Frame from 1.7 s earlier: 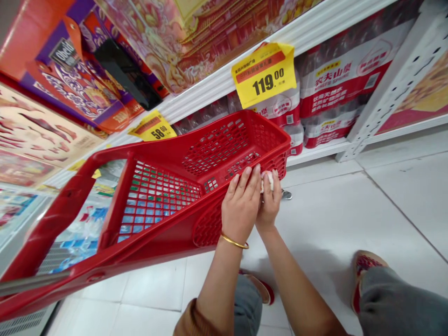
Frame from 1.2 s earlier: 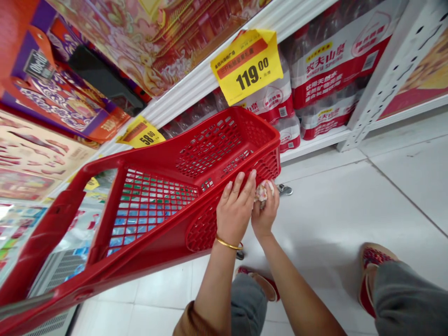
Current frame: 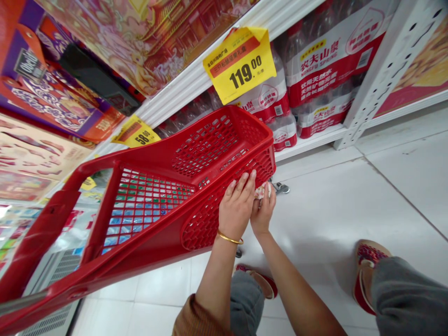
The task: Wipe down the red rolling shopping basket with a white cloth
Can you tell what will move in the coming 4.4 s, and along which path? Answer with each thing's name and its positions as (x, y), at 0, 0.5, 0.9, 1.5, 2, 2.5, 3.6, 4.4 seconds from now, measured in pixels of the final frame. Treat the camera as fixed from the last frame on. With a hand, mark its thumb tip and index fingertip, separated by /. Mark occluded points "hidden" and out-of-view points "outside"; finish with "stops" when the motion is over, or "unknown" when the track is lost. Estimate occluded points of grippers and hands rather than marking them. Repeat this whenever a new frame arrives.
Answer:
red rolling shopping basket: (167, 196) (167, 195) (167, 196) (167, 193) (165, 190) (165, 192) (161, 192) (154, 196)
white cloth: (262, 191) (262, 181) (265, 188) (264, 179) (256, 165) (261, 179) (262, 168) (243, 158)
left hand: (250, 195)/(258, 179) (251, 195)/(262, 179) (247, 193)/(257, 174) (246, 191)/(258, 174) (239, 191)/(247, 173) (236, 191)/(245, 172) (236, 192)/(246, 173) (231, 188)/(218, 170)
right hand: (259, 197)/(267, 184) (257, 189)/(262, 173) (263, 194)/(266, 179) (260, 188)/(263, 172) (256, 177)/(254, 159) (257, 188)/(255, 176) (260, 176)/(262, 160) (245, 165)/(229, 151)

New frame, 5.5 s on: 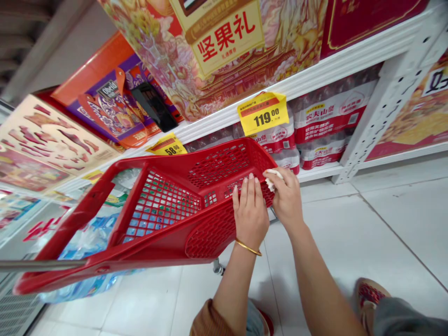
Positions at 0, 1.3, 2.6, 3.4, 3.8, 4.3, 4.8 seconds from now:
red rolling shopping basket: (178, 203) (199, 192) (202, 191) (198, 200) (199, 200) (193, 207) (170, 235)
white cloth: (272, 178) (272, 192) (274, 183) (265, 212) (264, 205) (262, 197) (263, 218)
left hand: (262, 199)/(257, 179) (260, 205)/(266, 188) (262, 201)/(263, 184) (260, 226)/(257, 208) (261, 229)/(259, 210) (264, 231)/(258, 214) (262, 252)/(259, 238)
right hand: (273, 182)/(262, 174) (268, 201)/(273, 186) (273, 188)/(273, 173) (265, 219)/(256, 204) (263, 210)/(252, 200) (261, 201)/(250, 200) (263, 224)/(253, 227)

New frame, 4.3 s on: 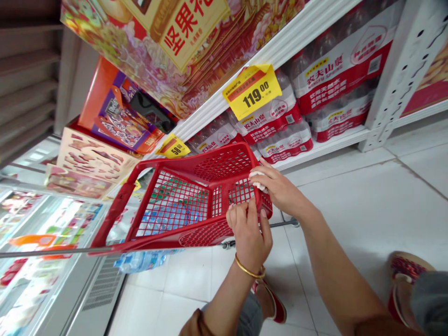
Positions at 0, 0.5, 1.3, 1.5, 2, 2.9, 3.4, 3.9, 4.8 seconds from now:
red rolling shopping basket: (193, 198) (178, 222) (196, 235) (208, 227) (225, 209) (226, 215) (235, 216) (231, 227) (237, 224)
white cloth: (258, 180) (259, 200) (277, 226) (279, 227) (272, 226) (276, 226) (279, 229) (281, 231) (278, 236)
left hand: (261, 212)/(255, 197) (260, 230)/(258, 218) (268, 260)/(279, 241) (265, 262)/(275, 240) (257, 256)/(273, 233) (254, 255)/(272, 247) (263, 263)/(290, 237) (269, 231)/(266, 199) (258, 254)/(269, 225)
right hand: (257, 184)/(247, 184) (259, 205)/(250, 209) (280, 233)/(273, 214) (283, 230)/(279, 211) (271, 234)/(266, 214) (275, 234)/(273, 216) (276, 234)/(270, 219) (279, 235)/(275, 220) (277, 247)/(278, 224)

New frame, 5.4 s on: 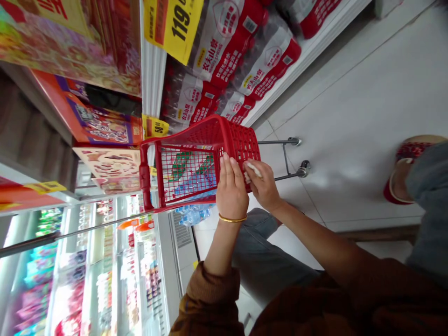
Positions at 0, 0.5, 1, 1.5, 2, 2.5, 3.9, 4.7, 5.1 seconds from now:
red rolling shopping basket: (199, 166) (197, 170) (195, 171) (194, 172) (191, 174) stops
white cloth: (251, 171) (260, 170) (246, 169) (249, 173) (258, 167) (232, 155) (233, 167) (245, 164) (244, 163)
left hand: (239, 177)/(235, 156) (240, 181)/(239, 162) (240, 181)/(236, 164) (239, 183)/(237, 166) (233, 183)/(234, 164) (232, 173)/(227, 152) (223, 187)/(224, 169) (225, 184)/(225, 167) (230, 175)/(224, 156)
right hand: (250, 178)/(243, 164) (261, 176)/(254, 163) (245, 179)/(236, 164) (245, 181)/(239, 169) (257, 174)/(250, 161) (230, 167)/(222, 151) (235, 172)/(226, 161) (248, 166)/(242, 155) (244, 168)/(243, 153)

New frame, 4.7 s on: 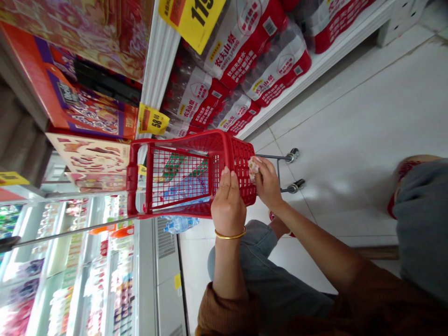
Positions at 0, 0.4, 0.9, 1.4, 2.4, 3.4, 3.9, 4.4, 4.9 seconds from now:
red rolling shopping basket: (193, 174) (193, 173) (197, 171) (199, 169) (199, 169) (199, 170) (199, 171) (199, 174) (200, 179)
white cloth: (253, 168) (253, 167) (240, 153) (249, 159) (238, 155) (256, 161) (252, 156) (239, 154) (253, 165)
left hand: (233, 188)/(236, 169) (239, 178)/(235, 156) (241, 178)/(239, 158) (245, 177)/(241, 156) (242, 176)/(238, 158) (237, 169)/(229, 153) (241, 164)/(231, 148) (238, 176)/(233, 156) (243, 185)/(238, 164)
right hand: (257, 170)/(251, 158) (253, 172)/(252, 156) (239, 164)/(231, 148) (250, 167)/(243, 154) (241, 166)/(232, 150) (258, 167)/(253, 155) (251, 160)/(249, 146) (234, 167)/(228, 152) (250, 173)/(245, 158)

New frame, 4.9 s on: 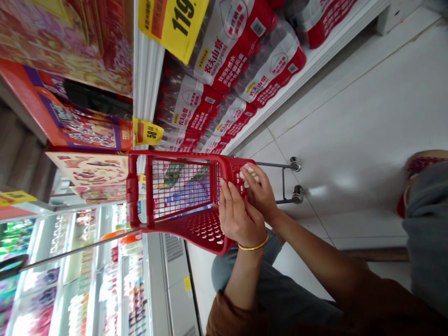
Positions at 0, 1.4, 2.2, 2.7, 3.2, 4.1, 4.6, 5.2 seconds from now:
red rolling shopping basket: (193, 198) (197, 202) (195, 208) (196, 204) (190, 212) (186, 222) (190, 219) (192, 223)
white cloth: (249, 175) (253, 186) (269, 181) (251, 172) (264, 175) (298, 186) (319, 211) (310, 269)
left hand: (239, 200)/(232, 179) (249, 213)/(245, 193) (242, 192)/(229, 174) (242, 187)/(231, 170) (252, 189)/(240, 173) (292, 209)/(272, 188) (304, 231)/(288, 204) (304, 256)/(299, 236)
right hand: (247, 184)/(241, 169) (247, 202)/(244, 189) (271, 183)/(264, 167) (247, 182)/(237, 162) (255, 185)/(249, 167) (295, 186)/(289, 170) (315, 219)/(305, 189) (320, 281)/(280, 273)

